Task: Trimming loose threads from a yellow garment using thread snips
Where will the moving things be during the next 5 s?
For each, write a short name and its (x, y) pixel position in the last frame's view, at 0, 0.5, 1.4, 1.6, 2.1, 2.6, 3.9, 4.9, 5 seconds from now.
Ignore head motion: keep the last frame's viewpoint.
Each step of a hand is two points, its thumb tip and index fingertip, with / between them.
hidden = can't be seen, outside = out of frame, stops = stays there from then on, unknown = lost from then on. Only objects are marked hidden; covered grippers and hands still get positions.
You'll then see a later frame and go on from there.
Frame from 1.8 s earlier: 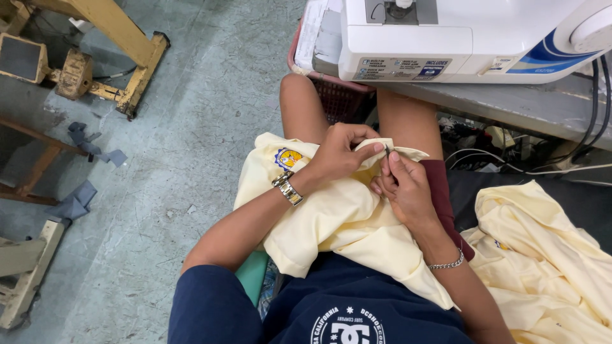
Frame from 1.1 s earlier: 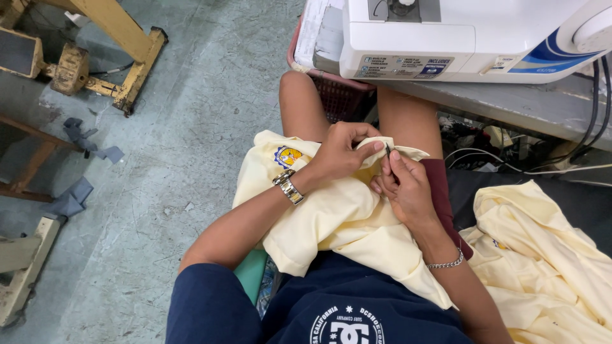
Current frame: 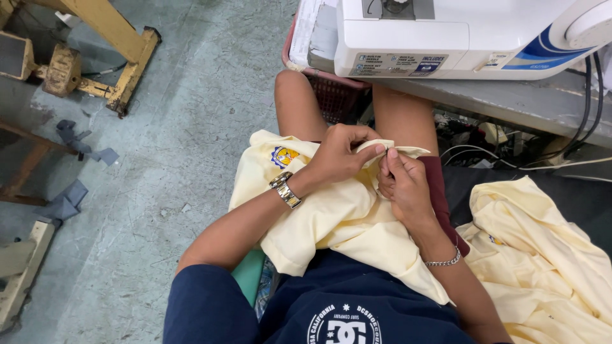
pale yellow shirt with embroidered logo: (339, 209) (344, 208) (343, 210) (344, 210) (344, 210) (380, 197) (365, 185) (360, 189) (360, 188)
red-handled thread snips: (388, 158) (384, 159) (383, 156) (383, 156) (387, 154) hidden (340, 236) stops
left hand: (383, 147)/(386, 146) (379, 145)/(382, 145) (379, 145)/(384, 147) (380, 146)/(384, 147) (377, 143)/(383, 145) (351, 125)/(354, 123) (352, 203)/(343, 203) (337, 175)/(336, 177) (344, 162)/(343, 167)
right hand: (395, 147)/(383, 172) (392, 149)/(375, 170) (391, 150)/(380, 174) (390, 150)/(380, 173) (394, 149)/(377, 171) (466, 138)/(482, 157) (352, 253)/(361, 246) (347, 249)/(354, 242) (348, 240)/(351, 235)

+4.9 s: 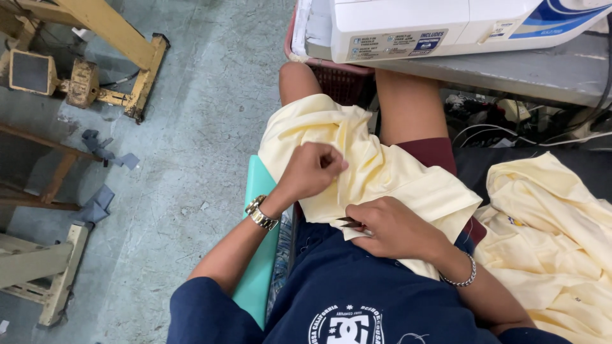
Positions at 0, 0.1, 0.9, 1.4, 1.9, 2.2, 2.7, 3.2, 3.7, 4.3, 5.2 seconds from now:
pale yellow shirt with embroidered logo: (365, 177) (365, 176) (367, 159) (357, 175) (355, 181) (356, 183) (355, 184) (357, 189) stops
red-handled thread snips: (351, 224) (350, 221) (338, 188) (359, 175) (383, 160) (383, 160) (381, 160) (383, 161) (386, 159) stops
left hand: (342, 164)/(341, 167) (348, 150)/(347, 155) (346, 129)/(345, 128) (353, 116)/(351, 106) (368, 140)/(366, 134) (371, 142)/(372, 133) (366, 142)/(365, 136) (369, 148)/(377, 135) (378, 145)/(379, 140) (375, 144)/(377, 135) (376, 144)/(379, 133)
right hand: (356, 237)/(362, 230) (356, 228)/(358, 223) (326, 211)/(344, 200) (375, 157)/(364, 177) (388, 141)/(362, 162) (387, 142)/(359, 159) (383, 145)/(355, 157) (387, 144)/(362, 163) (390, 142)/(373, 167) (393, 140)/(373, 164) (395, 140)/(378, 165)

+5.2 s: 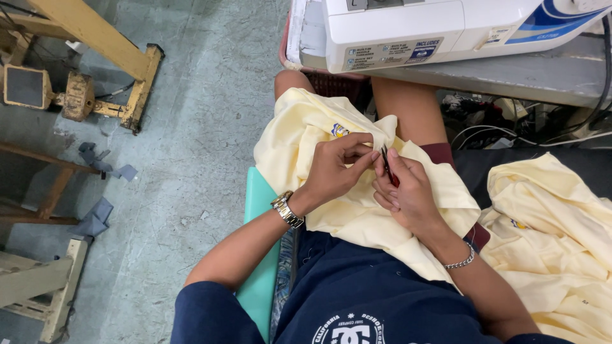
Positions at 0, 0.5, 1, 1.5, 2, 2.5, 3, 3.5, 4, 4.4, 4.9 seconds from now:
red-handled thread snips: (389, 166) (389, 166) (389, 165) (391, 165) (393, 165) (376, 168) (369, 172) (371, 172) (371, 171) (370, 170) (378, 163)
left hand: (374, 153)/(377, 142) (373, 153)/(376, 142) (373, 154)/(379, 140) (375, 154)/(380, 142) (373, 151)/(376, 138) (365, 151)/(363, 161) (355, 140)/(357, 149) (346, 131)/(352, 136) (342, 124)/(345, 122) (339, 123)/(340, 117) (361, 141)/(354, 140)
right hand: (393, 148)/(377, 173) (393, 145)/(377, 172) (392, 146)/(377, 171) (393, 144)/(380, 170) (397, 142)/(379, 168) (359, 168)/(365, 172) (357, 172)/(363, 180) (358, 171)/(363, 179) (357, 170)/(362, 178) (356, 170)/(361, 177) (375, 168)/(361, 180)

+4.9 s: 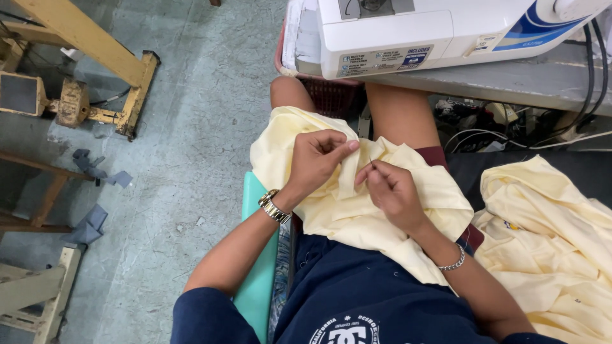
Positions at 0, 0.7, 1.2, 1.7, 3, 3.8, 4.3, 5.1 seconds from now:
left hand: (357, 145)/(350, 145) (364, 154)/(363, 148) (364, 156)/(365, 150) (365, 158)/(371, 145) (368, 159)/(369, 146) stops
right hand: (371, 172)/(357, 184) (379, 159)/(355, 170) (379, 158)/(356, 170) (385, 156)/(361, 174) (384, 155)/(369, 178) stops

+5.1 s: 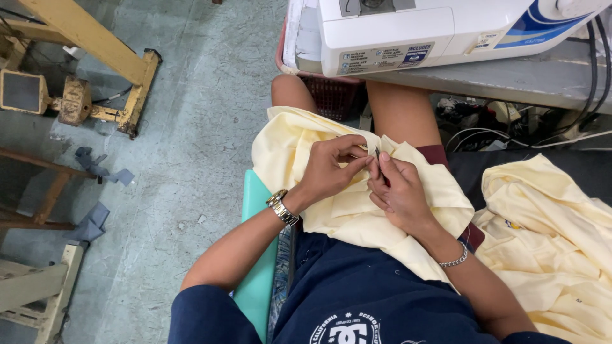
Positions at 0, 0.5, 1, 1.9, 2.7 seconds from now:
right hand: (384, 151)/(370, 175) (386, 152)/(370, 175) (385, 152)/(372, 176) (387, 151)/(372, 176) (394, 150)/(379, 166)

